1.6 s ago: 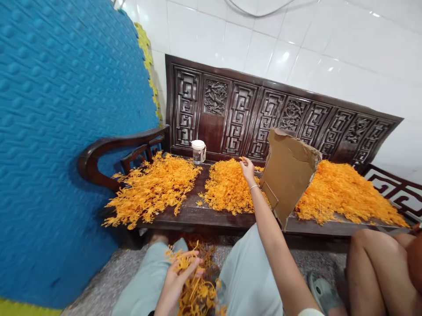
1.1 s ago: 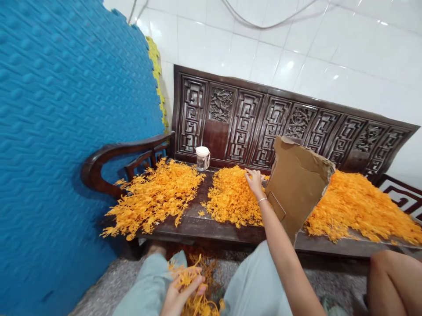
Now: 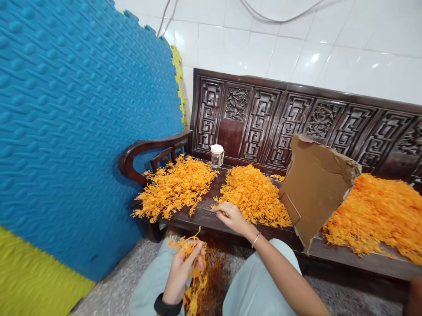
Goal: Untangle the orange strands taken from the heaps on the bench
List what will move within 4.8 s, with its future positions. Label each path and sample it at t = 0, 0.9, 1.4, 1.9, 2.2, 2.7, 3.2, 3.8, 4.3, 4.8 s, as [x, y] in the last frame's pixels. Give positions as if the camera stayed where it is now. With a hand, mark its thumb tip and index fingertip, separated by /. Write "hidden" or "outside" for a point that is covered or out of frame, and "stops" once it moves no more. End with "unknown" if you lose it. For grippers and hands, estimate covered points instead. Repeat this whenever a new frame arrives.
tangled bunch of orange strands: [195, 272] [203, 261] [215, 270] [211, 266] [210, 267] [207, 262] [209, 263] [206, 265] [212, 262] [221, 266]
left hand: [204, 243]/[204, 246] [219, 253]/[212, 267] [220, 249]/[216, 266] [219, 249]/[218, 262] [215, 248]/[215, 259] [211, 245]/[212, 256] [214, 246]/[215, 257] [217, 252]/[208, 273] [219, 250]/[213, 267] [235, 257]/[228, 280]
right hand: [217, 213]/[212, 213] [206, 232]/[205, 233] [241, 193]/[240, 198] [252, 192]/[252, 188] [253, 190]/[251, 188] [260, 170]/[260, 170] [260, 170]/[258, 171] [207, 225]/[201, 229] [214, 218]/[216, 217] [240, 191]/[240, 196]

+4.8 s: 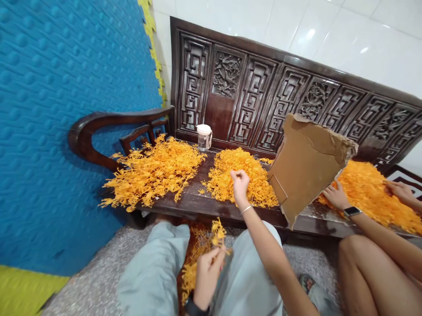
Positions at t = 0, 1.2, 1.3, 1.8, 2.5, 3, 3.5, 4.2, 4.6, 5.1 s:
tangled bunch of orange strands: [210, 253] [198, 253] [199, 253] [200, 248] [209, 258] [202, 253] [196, 254] [197, 250] stops
left hand: [225, 243]/[218, 265] [204, 236]/[204, 230] [206, 236]/[206, 230] [204, 238]/[206, 232] [213, 237]/[215, 235] [203, 233]/[206, 229] [205, 237]/[207, 237] [201, 234]/[203, 232] [202, 230]/[203, 224] [202, 233]/[204, 231]
right hand: [230, 175]/[230, 180] [220, 190]/[217, 191] [216, 194]/[211, 195] [213, 223]/[212, 222] [259, 173]/[260, 173] [256, 181]/[259, 178] [208, 202]/[206, 203] [202, 212]/[204, 212] [208, 198]/[208, 202] [218, 197]/[219, 206]

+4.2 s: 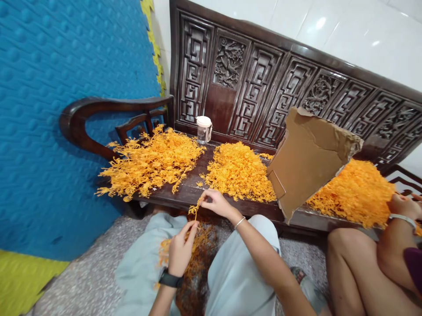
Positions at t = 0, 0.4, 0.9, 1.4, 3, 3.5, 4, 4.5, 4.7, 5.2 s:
right hand: [198, 204]/[201, 204] [206, 191]/[206, 194] [215, 190]/[216, 199] [200, 204]/[202, 207] [206, 198]/[202, 202] [200, 233]/[194, 228] [193, 205]/[193, 206] [222, 180]/[219, 183] [260, 167]/[258, 167] [267, 174]/[270, 170]

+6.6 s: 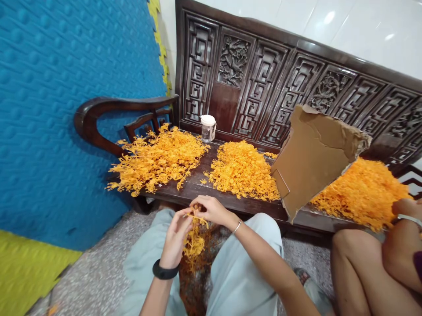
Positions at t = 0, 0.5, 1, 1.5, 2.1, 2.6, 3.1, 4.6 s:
tangled bunch of orange strands: [195, 238] [194, 240] [194, 238] [199, 237] [208, 245] [189, 242] [179, 241] [193, 242]
left hand: [192, 217]/[191, 211] [193, 216]/[191, 219] [192, 216]/[193, 212] [197, 215]/[195, 207] [204, 223]/[205, 213] [185, 218]/[190, 208] [164, 216]/[182, 210] [191, 218]/[188, 214]
right hand: [194, 213]/[191, 208] [198, 204]/[195, 199] [200, 202]/[199, 202] [203, 197]/[205, 200] [245, 173]/[241, 175] [270, 175]/[273, 172] [275, 175]/[272, 173] [191, 213]/[192, 214]

